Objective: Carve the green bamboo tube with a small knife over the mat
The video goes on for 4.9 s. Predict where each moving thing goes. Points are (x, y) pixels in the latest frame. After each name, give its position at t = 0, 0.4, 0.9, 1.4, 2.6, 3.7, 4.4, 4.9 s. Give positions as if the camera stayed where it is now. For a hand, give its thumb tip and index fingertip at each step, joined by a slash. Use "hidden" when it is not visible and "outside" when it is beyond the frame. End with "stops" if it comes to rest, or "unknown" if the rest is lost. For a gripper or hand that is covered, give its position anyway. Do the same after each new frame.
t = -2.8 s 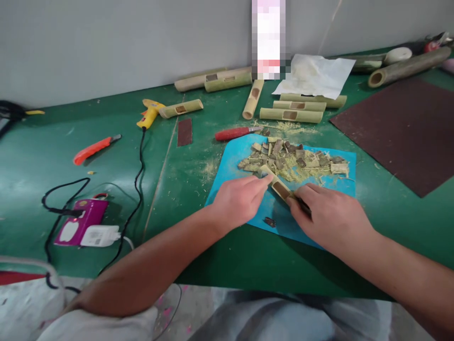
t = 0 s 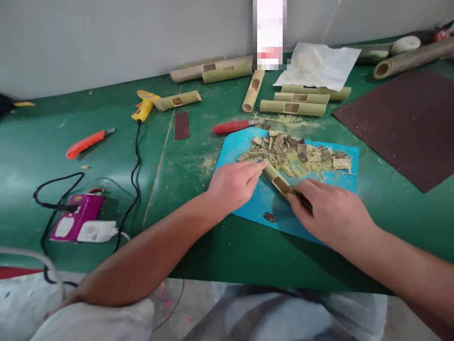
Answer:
small folded piece of dark sandpaper: (260, 163) (260, 164) (253, 166) (257, 167) (273, 176) (264, 166) (267, 171) (272, 176)
left hand: (261, 176)/(269, 166) (257, 170)/(264, 156) (256, 170)/(263, 162) (259, 172)/(266, 163) (267, 176)/(273, 169) stops

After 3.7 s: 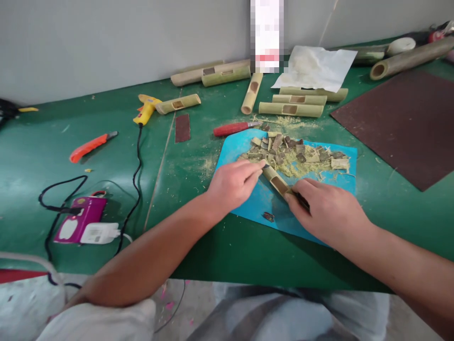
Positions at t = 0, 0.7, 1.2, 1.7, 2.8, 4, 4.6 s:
small folded piece of dark sandpaper: (263, 167) (266, 172) (271, 177) (271, 177) (262, 164) stops

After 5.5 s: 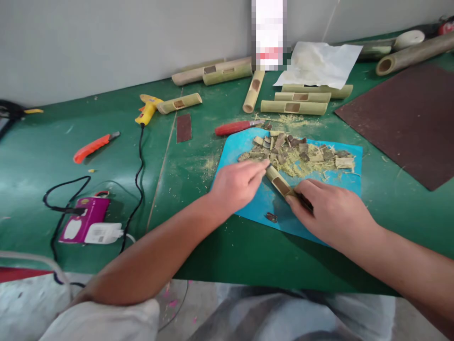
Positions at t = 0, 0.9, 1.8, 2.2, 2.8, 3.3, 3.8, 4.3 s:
small folded piece of dark sandpaper: (267, 165) (265, 164) (269, 172) (276, 181) (265, 165) (276, 177) (271, 175) (267, 171)
left hand: (266, 176)/(271, 168) (265, 176)/(271, 167) (266, 176)/(272, 168) (267, 178)/(273, 169) (266, 177)/(273, 168) (272, 186)/(279, 175) (266, 179)/(271, 168) (265, 179)/(271, 168)

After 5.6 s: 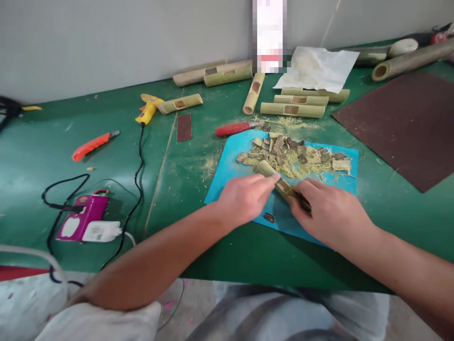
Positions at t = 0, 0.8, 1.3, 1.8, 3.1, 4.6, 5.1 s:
small folded piece of dark sandpaper: (277, 180) (272, 176) (264, 164) (266, 165) (257, 159) (254, 161) (258, 169)
left hand: (268, 179)/(275, 169) (263, 174)/(269, 165) (260, 171)/(267, 162) (263, 174)/(270, 164) (259, 170)/(266, 162) (249, 160)/(256, 157) (256, 170)/(265, 164)

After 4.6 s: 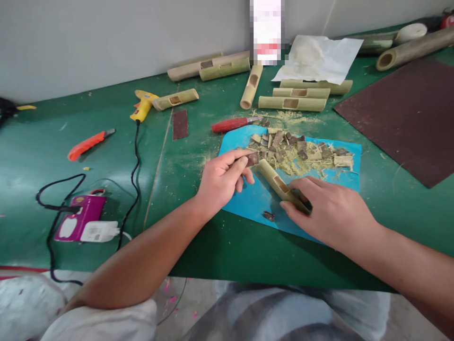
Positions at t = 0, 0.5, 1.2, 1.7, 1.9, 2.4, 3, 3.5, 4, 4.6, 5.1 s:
small folded piece of dark sandpaper: (252, 159) (256, 168) hidden hidden hidden hidden hidden (273, 177) (277, 187) (277, 191) (275, 196)
left hand: (247, 158)/(254, 155) (255, 168)/(263, 162) (261, 170)/(269, 167) (264, 175)/(271, 171) (266, 176)/(272, 173) (267, 177)/(275, 175) (258, 165)/(265, 163) (270, 180)/(269, 181) (274, 191)/(280, 194) (275, 193)/(284, 189) (277, 198)/(280, 200)
right hand: (289, 200)/(294, 196) (292, 197)/(292, 192) (292, 196)/(291, 192) (291, 198)/(291, 193) (290, 198)/(293, 195) (290, 198)/(294, 198) (290, 197)/(292, 193) (283, 195)/(282, 183) (283, 194)/(287, 187) (285, 197)/(284, 202) (289, 198)/(284, 208)

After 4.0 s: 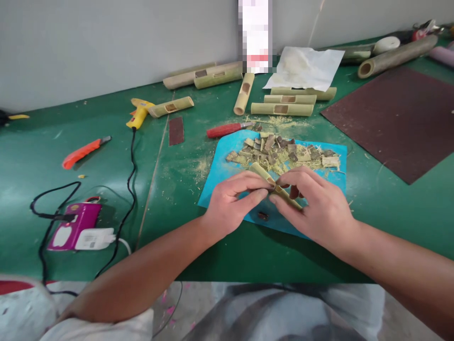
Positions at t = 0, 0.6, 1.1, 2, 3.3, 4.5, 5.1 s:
left hand: (266, 192)/(272, 194) (267, 193)/(276, 189) (269, 198)/(272, 200) (256, 174)/(258, 173) (253, 171)/(257, 168) (251, 171)/(256, 169) (263, 197)/(272, 194)
right hand: (275, 194)/(278, 188) (277, 197)/(276, 202) (280, 198)/(277, 207) (280, 199)/(285, 198) (281, 193)/(288, 197) (277, 194)/(283, 188) (273, 201)/(269, 189)

